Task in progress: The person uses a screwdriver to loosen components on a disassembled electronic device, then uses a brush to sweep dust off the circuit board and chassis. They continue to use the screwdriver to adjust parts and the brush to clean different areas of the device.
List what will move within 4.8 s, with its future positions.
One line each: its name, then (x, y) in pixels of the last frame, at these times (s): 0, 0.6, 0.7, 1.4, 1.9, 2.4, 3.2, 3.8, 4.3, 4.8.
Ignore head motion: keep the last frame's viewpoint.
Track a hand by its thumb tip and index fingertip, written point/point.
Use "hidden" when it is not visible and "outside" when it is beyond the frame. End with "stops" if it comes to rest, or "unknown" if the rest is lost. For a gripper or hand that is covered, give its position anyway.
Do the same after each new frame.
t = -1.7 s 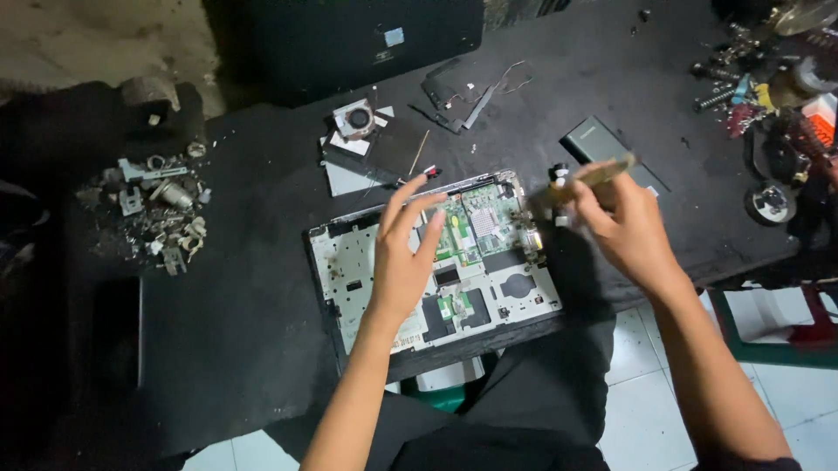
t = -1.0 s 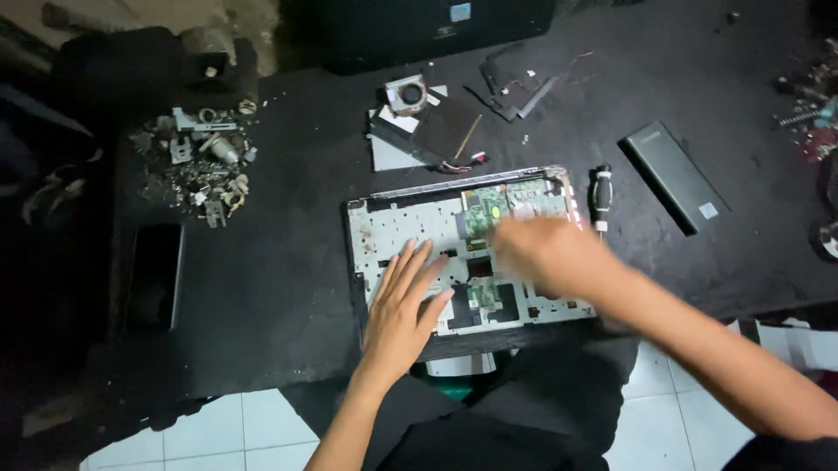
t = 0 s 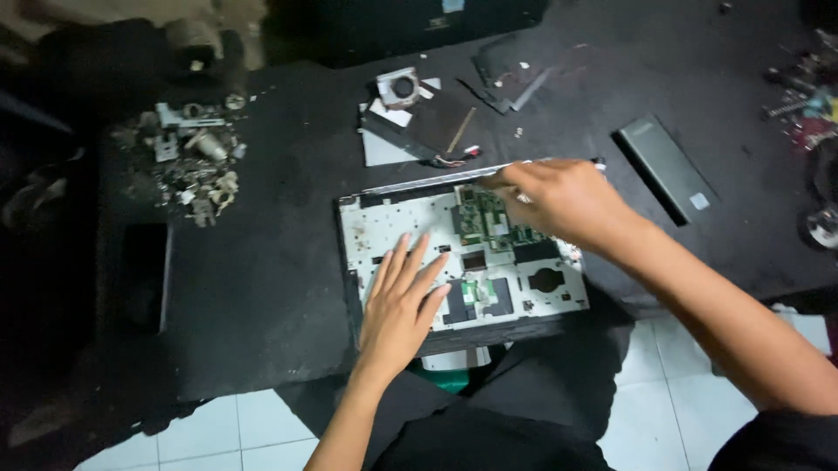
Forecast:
wooden-handled paintbrush: (504, 190) (600, 306) (624, 325) (516, 268) (559, 274) (550, 281) (373, 312) (354, 287) (355, 286) (363, 247)
left hand: (449, 287)/(448, 255) (452, 293)/(454, 261) (453, 292)/(454, 262) (443, 287)/(452, 266) outside outside/(769, 407) (562, 288)/(576, 270) (564, 291)/(582, 258) (560, 292)/(585, 247) (577, 294)/(591, 264)
right hand: (512, 195)/(504, 186) (596, 309)/(597, 302) (613, 321)/(614, 313) (513, 284)/(520, 272) (569, 273)/(555, 279) (560, 278)/(547, 301) (374, 337)/(389, 328) (364, 302)/(352, 282) (366, 311)/(350, 283) (362, 268)/(362, 250)

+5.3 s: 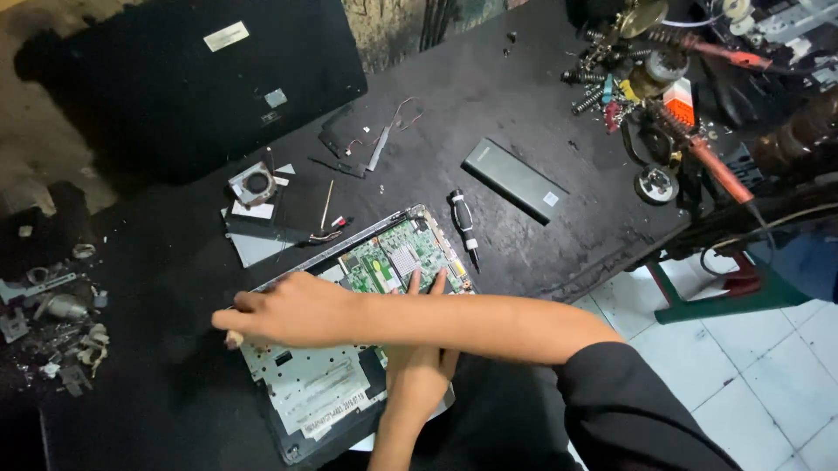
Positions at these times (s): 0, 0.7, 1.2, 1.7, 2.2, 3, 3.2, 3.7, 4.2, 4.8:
wooden-handled paintbrush: (234, 338) (270, 442) (252, 448) (229, 376) (305, 267) (436, 206) (460, 196) (467, 203) (514, 312) (394, 408)
left hand: (513, 305)/(509, 284) (468, 327)/(471, 289) (457, 332)/(466, 296) (455, 330)/(443, 281) (460, 327)/(458, 305) (437, 318)/(446, 299) (432, 322)/(438, 300) (336, 331)/(324, 295) stops
right hand: (239, 334)/(210, 315) outside/(293, 443) outside/(253, 451) (223, 395)/(231, 382) (304, 285)/(303, 277) (440, 218)/(431, 210) (452, 197)/(459, 207) (463, 203)/(460, 201) (511, 314)/(512, 316) (389, 415)/(387, 413)

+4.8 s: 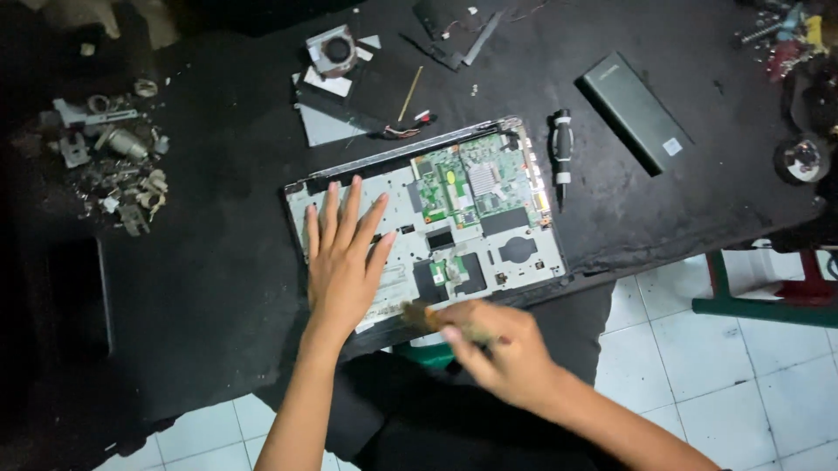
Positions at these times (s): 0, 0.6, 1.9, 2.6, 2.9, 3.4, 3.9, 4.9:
wooden-handled paintbrush: (452, 326) (435, 359) (456, 278) (452, 238) (454, 236) (446, 237) (388, 243) (291, 212)
left hand: (395, 239)/(388, 194) (394, 236)/(386, 198) (397, 231)/(387, 194) (380, 231)/(383, 196) (381, 232)/(383, 196) (382, 231)/(383, 196) (331, 225)/(331, 182) (461, 261)/(450, 243)
right hand: (447, 331)/(441, 328) (430, 365)/(428, 366) (446, 313)/(462, 314) (442, 244)/(445, 244) (447, 244)/(449, 244) (435, 247)/(436, 244) (390, 251)/(393, 245) (291, 226)/(303, 213)

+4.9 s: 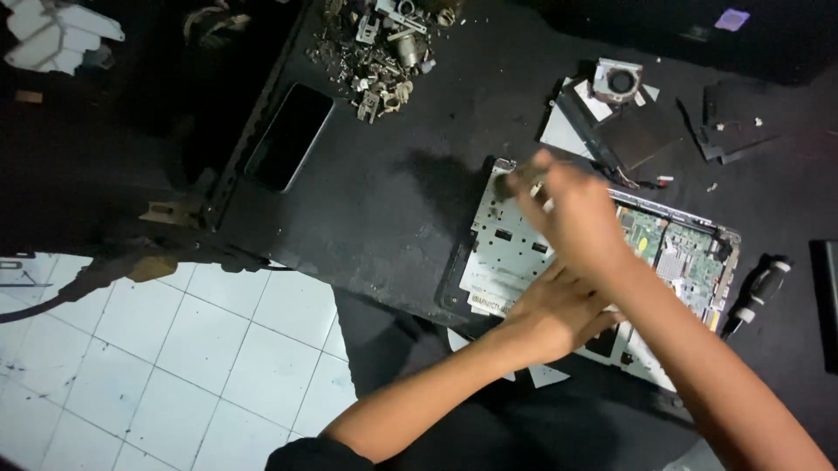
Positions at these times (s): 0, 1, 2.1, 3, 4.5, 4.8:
wooden-handled paintbrush: (521, 179) (671, 210) (699, 230) (718, 303) (636, 364) (687, 369)
left hand: (627, 315)/(618, 293) (642, 319)/(632, 296) (559, 254)/(571, 213) stops
right hand: (513, 190)/(528, 187) (652, 216)/(659, 213) (688, 238)/(691, 244) (725, 318)/(732, 311) (631, 371)/(630, 371) (677, 371)/(679, 377)

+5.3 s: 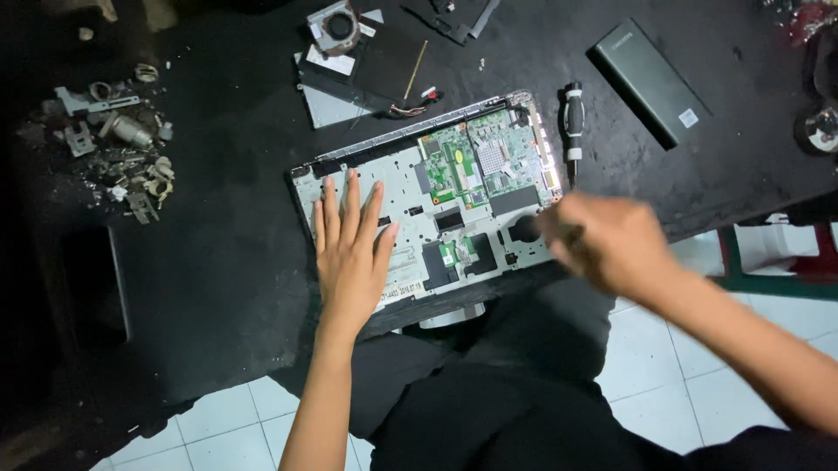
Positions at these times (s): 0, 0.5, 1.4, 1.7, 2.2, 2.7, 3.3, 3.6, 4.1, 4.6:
wooden-handled paintbrush: (557, 229) (504, 256) (471, 202) (466, 210) (352, 237) (484, 204) (460, 308) (661, 256) (443, 332) (658, 224)
left hand: (398, 226)/(381, 184) (397, 225)/(380, 183) (397, 227)/(380, 186) (397, 226)/(380, 185) (316, 237)/(305, 178) (350, 222)/(360, 194) (371, 215)/(366, 176) (376, 213)/(370, 173) stops
right hand: (547, 237)/(564, 230) (496, 261)/(507, 261) (465, 208)/(472, 205) (460, 217)/(462, 213) (356, 241)/(356, 241) (477, 210)/(493, 209) (445, 310)/(455, 315) (658, 243)/(666, 258) (432, 341)/(449, 347) (646, 211)/(644, 210)

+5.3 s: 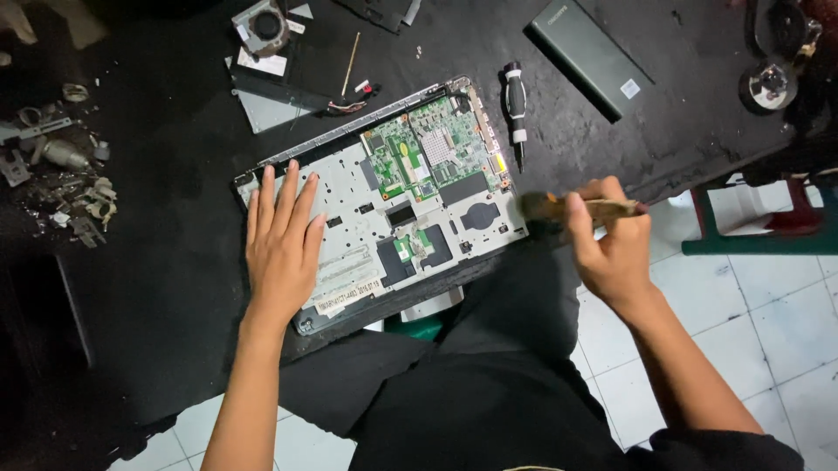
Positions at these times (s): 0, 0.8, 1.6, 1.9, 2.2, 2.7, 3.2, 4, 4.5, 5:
wooden-handled paintbrush: (583, 208) (431, 202) (418, 97) (388, 130) (377, 161) (538, 125) (535, 154) (524, 113) stops
black and grey screwdriver: (515, 111) (515, 111) (515, 111) (515, 111) (515, 111) (515, 111) (515, 111) (391, 66) (383, 78) (386, 77)
left hand: (323, 217)/(316, 177) (320, 219)/(313, 178) (319, 218)/(311, 177) (319, 217)/(310, 175) (317, 218)/(311, 177) (320, 218)/(309, 177) (320, 221)/(312, 177) (358, 173)/(359, 147) stops
right hand: (573, 198)/(574, 209) (422, 204)/(434, 213) (432, 113)/(439, 111) (387, 147)/(401, 144) (370, 179)/(367, 180) (531, 121)/(528, 108) (493, 105)/(542, 98) (373, 95)/(407, 24) (367, 96)/(390, 37) (365, 94)/(393, 40)

